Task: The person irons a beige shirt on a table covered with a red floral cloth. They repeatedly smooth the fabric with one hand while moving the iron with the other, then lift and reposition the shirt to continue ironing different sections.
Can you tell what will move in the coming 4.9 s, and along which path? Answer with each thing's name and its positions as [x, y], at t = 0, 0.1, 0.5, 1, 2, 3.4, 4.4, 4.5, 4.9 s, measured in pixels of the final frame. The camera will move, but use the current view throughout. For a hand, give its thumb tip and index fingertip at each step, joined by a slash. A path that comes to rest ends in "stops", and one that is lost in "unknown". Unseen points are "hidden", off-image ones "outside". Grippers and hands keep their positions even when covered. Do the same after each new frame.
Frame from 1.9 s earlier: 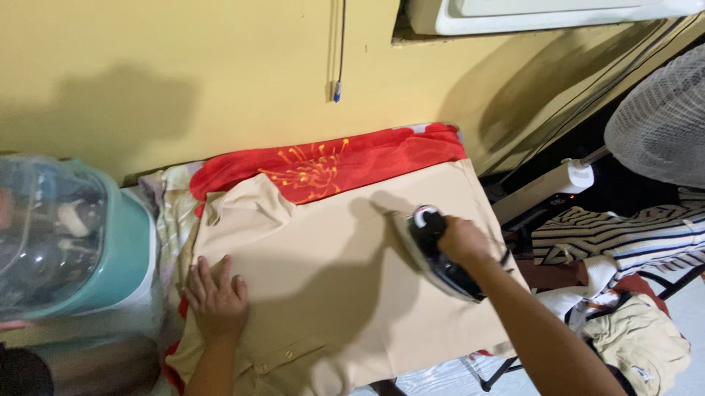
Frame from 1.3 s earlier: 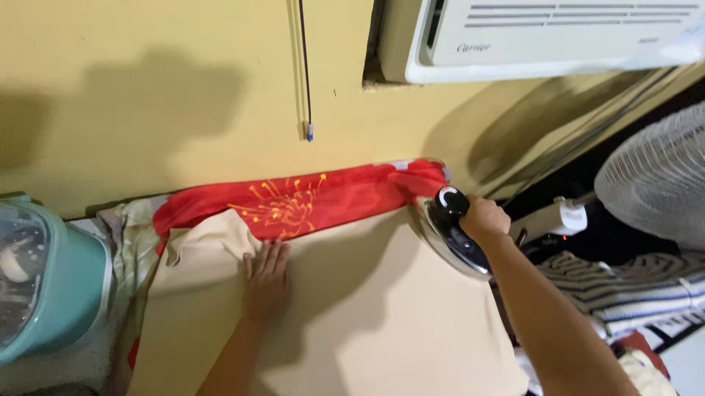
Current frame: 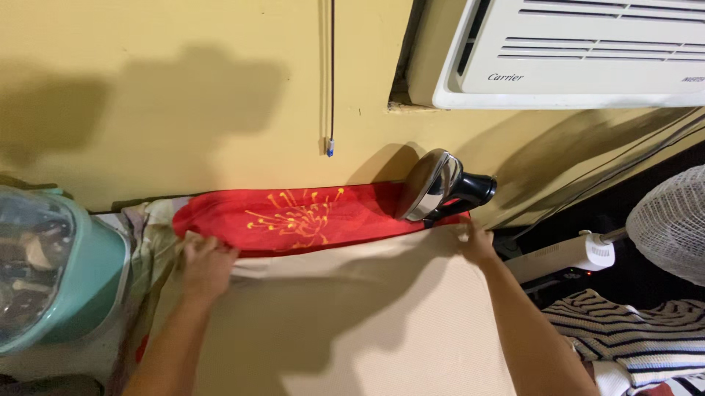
black and chrome clothes iron: [443, 188] [443, 188] [443, 188] [443, 188] [450, 183] [346, 318] [385, 321] [423, 313] [469, 309]
beige polo shirt: [331, 319] [334, 324] [332, 356] [273, 395] [340, 309] [335, 338] [323, 317] stops
left hand: [228, 263]/[235, 255] [211, 271]/[213, 271] [206, 315]/[189, 291] [25, 320]/[31, 275] [227, 253]/[197, 225] [177, 289]/[164, 292] [303, 289]/[295, 261] [323, 291]/[311, 258] [354, 278]/[348, 246]
right hand: [456, 248]/[458, 216] [459, 255]/[460, 224] [512, 248]/[508, 241] [631, 213]/[622, 204] [481, 197]/[492, 171] [338, 296]/[353, 280] [358, 299]/[381, 286] [398, 284]/[423, 274] [443, 274]/[470, 275]

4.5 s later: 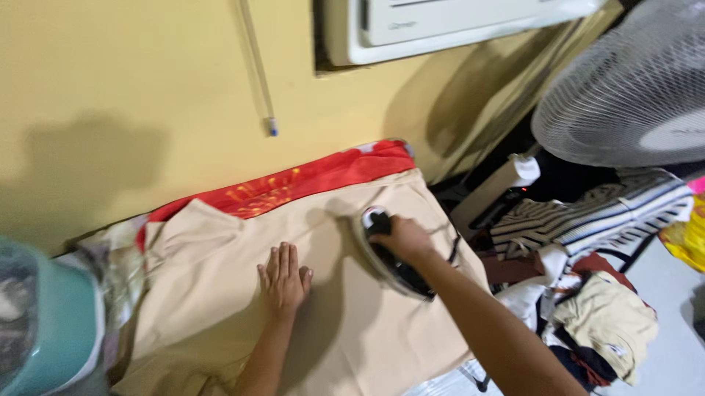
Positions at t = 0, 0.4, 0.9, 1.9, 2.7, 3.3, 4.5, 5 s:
black and chrome clothes iron: [394, 253] [429, 243] [408, 215] [412, 209] [405, 276] [371, 278] [273, 303] [337, 295]
beige polo shirt: [314, 297] [314, 297] [314, 297] [314, 297] [314, 297] [314, 297] [339, 292] [323, 297]
left hand: [309, 271]/[291, 245] [334, 251]/[321, 226] [342, 214]/[332, 192] [339, 239]/[323, 214] [308, 273]/[297, 245] [278, 286]/[264, 259] [187, 323]/[173, 329] [258, 299]/[229, 281]
right hand: [370, 241]/[391, 228] [407, 223]/[430, 220] [388, 194]/[409, 194] [390, 184]/[409, 190] [401, 275]/[393, 262] [366, 279]/[358, 269] [262, 296]/[261, 284] [330, 282]/[328, 272]

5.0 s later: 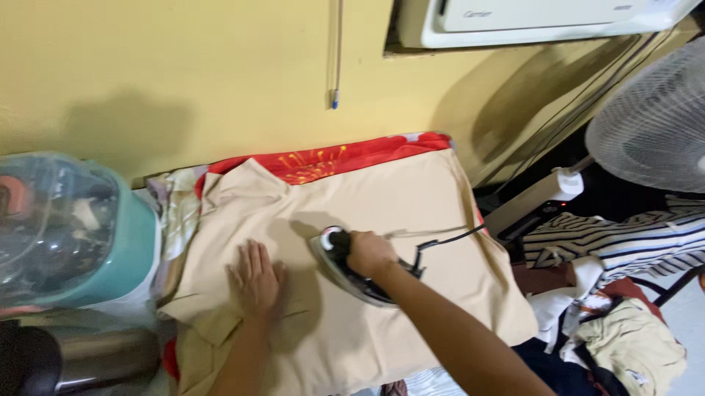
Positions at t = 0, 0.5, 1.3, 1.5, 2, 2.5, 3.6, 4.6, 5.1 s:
black and chrome clothes iron: [361, 266] [475, 245] [363, 252] [390, 239] [460, 252] [397, 279] [314, 330] [462, 284] [444, 254]
beige polo shirt: [352, 270] [352, 270] [352, 270] [352, 270] [352, 270] [352, 270] [349, 252] [330, 252] [330, 252]
left hand: [283, 261]/[259, 241] [290, 262]/[262, 242] [293, 264]/[267, 244] [293, 263]/[268, 243] [292, 267]/[267, 245] [275, 303]/[240, 281] [226, 336]/[227, 330] [384, 264]/[373, 237] [391, 276]/[378, 245]
right hand: [355, 254]/[354, 245] [477, 224]/[478, 221] [355, 241]/[354, 231] [386, 223]/[388, 216] [455, 243]/[454, 237] [387, 281]/[380, 272] [307, 340]/[297, 329] [455, 269]/[464, 263] [443, 236]/[451, 234]

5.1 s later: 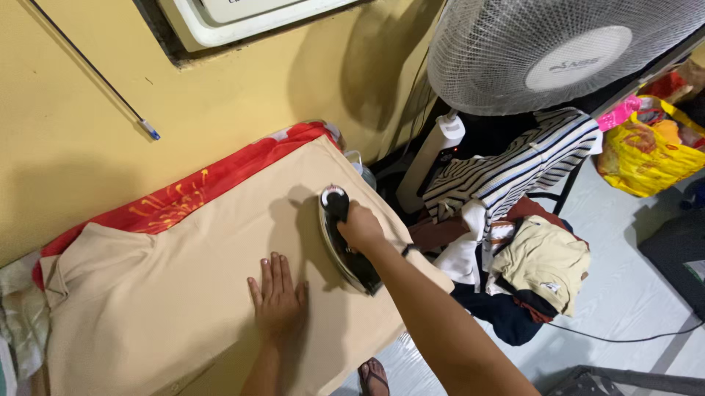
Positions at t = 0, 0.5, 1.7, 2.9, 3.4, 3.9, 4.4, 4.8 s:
black and chrome clothes iron: [350, 239] [364, 262] [350, 218] [363, 252] [349, 221] [350, 201] [338, 205] [342, 260]
left hand: [303, 280]/[280, 254] [304, 281]/[280, 256] [303, 281]/[280, 256] [302, 281]/[279, 257] [302, 280]/[279, 256] [303, 278]/[278, 251] [300, 274]/[275, 248] [240, 284]/[214, 263]
right hand: [342, 223]/[352, 217] [356, 244]/[366, 236] [340, 200]/[350, 194] [353, 236]/[363, 231] [342, 204]/[346, 198] [341, 181]/[348, 180] [331, 192]/[338, 188] [339, 257]/[334, 246]

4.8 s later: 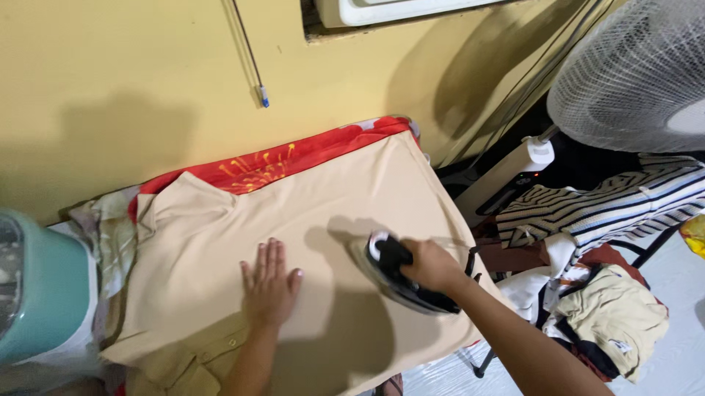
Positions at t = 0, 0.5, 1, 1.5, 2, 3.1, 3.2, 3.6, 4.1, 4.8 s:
black and chrome clothes iron: [408, 273] [377, 288] [455, 224] [385, 231] [395, 219] [285, 357] [276, 369] [324, 321] [429, 241] [414, 200]
beige polo shirt: [303, 270] [303, 270] [303, 270] [303, 270] [303, 270] [318, 267] [318, 266] [307, 272] stops
left hand: [297, 269]/[277, 241] [279, 275]/[257, 247] [281, 279]/[256, 250] [282, 279]/[257, 250] [282, 279]/[255, 251] [197, 390]/[191, 382] [197, 391]/[194, 386] [197, 322]/[187, 321] [299, 264]/[277, 233] [309, 243]/[279, 211]
right hand: [406, 269]/[402, 255] [370, 285]/[358, 268] [446, 204]/[455, 192] [382, 231]/[377, 219] [389, 211]/[388, 207] [302, 348]/[292, 337] [293, 359]/[284, 349] [334, 314]/[317, 297] [432, 221]/[440, 213] [420, 186]/[423, 180]

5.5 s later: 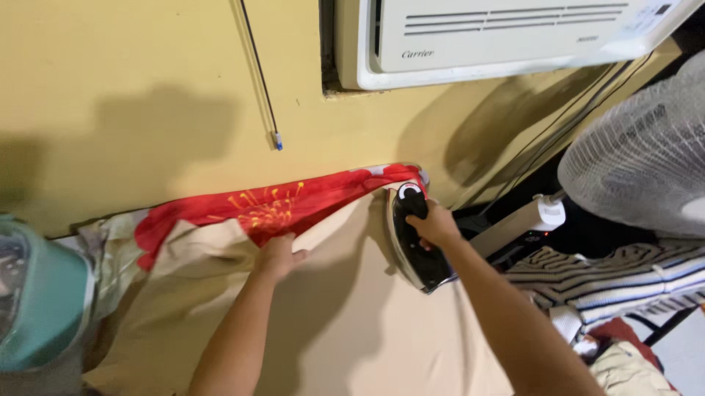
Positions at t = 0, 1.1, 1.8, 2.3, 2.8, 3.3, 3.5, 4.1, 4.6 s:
black and chrome clothes iron: [419, 238] [414, 179] stops
beige polo shirt: [303, 314] [324, 342] [316, 357] [317, 369] [234, 328] [285, 282] [284, 276] [284, 301] [284, 287]
left hand: [306, 253]/[293, 241] [311, 355]/[333, 315] [316, 309]/[355, 285] [173, 349]/[175, 316] [29, 240]/[28, 208] [146, 206]/[129, 211] [156, 203]/[141, 204] [231, 249]/[215, 225] [416, 361]/[420, 340]
right hand: [409, 220]/[418, 214] [419, 201]/[430, 180] [381, 310]/[352, 275] [423, 263]/[434, 245] [432, 157]/[441, 143] [367, 159]/[370, 155] [364, 157]/[371, 156] [379, 222]/[376, 224] [436, 279]/[454, 272]

